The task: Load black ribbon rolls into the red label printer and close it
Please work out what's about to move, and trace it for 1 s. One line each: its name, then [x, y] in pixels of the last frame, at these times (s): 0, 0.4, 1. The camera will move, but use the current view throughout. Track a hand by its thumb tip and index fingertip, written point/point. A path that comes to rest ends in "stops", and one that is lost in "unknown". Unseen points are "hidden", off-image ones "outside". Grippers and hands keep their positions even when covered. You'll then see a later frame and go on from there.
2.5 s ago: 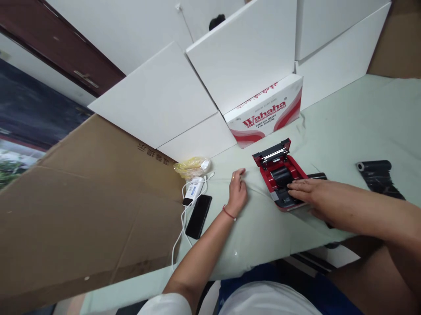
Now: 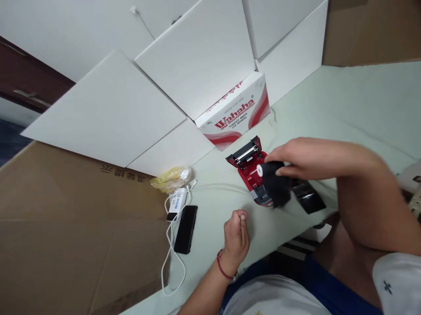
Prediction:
left hand: [241, 217]/[249, 220] [260, 221]/[254, 240] [254, 221]/[260, 224]

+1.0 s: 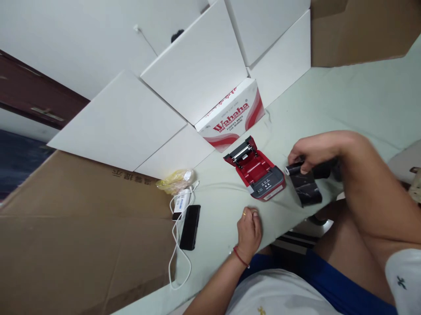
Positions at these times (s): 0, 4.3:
smooth black ribbon roll: [301, 171] [294, 161]
left hand: [253, 214]/[259, 217] [240, 207]/[250, 206]
right hand: [307, 172]/[297, 173] [291, 159]/[283, 160]

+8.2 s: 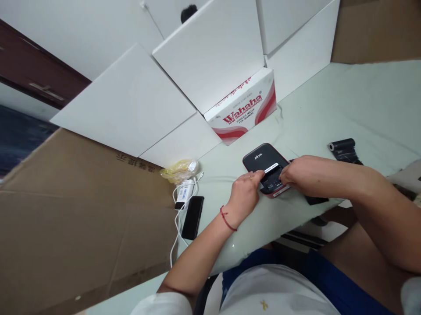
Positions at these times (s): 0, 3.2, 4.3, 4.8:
crinkled black ribbon roll: [343, 149] [355, 153] [259, 167] [260, 171]
left hand: [250, 184]/[265, 175] [247, 201]/[253, 196] [258, 209]/[274, 188] [259, 208]/[274, 194]
right hand: [300, 182]/[296, 191] [356, 142]/[353, 139] [263, 164]/[260, 166] [261, 163]/[256, 164]

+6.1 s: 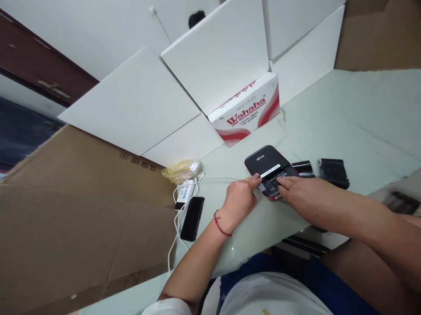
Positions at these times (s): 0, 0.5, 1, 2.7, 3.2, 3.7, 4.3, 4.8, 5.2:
smooth black ribbon roll: [333, 169] [333, 169] [333, 169] [333, 169] [333, 169] [338, 170] [299, 191] [271, 176] [259, 169]
left hand: [247, 192]/[265, 181] [247, 197]/[265, 184] [247, 200]/[262, 188] [238, 194]/[239, 202] [233, 197]/[239, 199] [234, 197]/[240, 199] stops

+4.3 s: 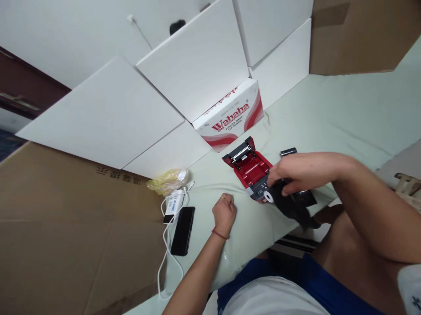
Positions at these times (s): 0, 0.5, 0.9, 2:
smooth black ribbon roll: [282, 193] [256, 180] [244, 174] hidden
left hand: [227, 204]/[233, 204] [228, 203]/[234, 205] [228, 205]/[234, 206] [236, 193]/[254, 173]

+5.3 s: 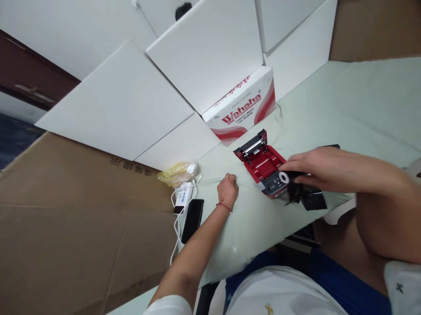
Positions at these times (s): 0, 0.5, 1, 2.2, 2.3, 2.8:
red and black label printer: [263, 165] [263, 165] [263, 165] [271, 170] stops
crinkled black ribbon roll: [293, 180] [264, 174] [266, 171] hidden hidden hidden
left hand: [231, 182]/[235, 183] [232, 182]/[236, 183] [230, 181]/[236, 180] [259, 180]/[265, 174] [264, 183]/[268, 177] [257, 180]/[247, 164]
right hand: [289, 178]/[274, 175] [266, 166]/[257, 167] [275, 180]/[262, 180] [290, 194]/[275, 190] [291, 193]/[276, 189] [291, 193]/[278, 187]

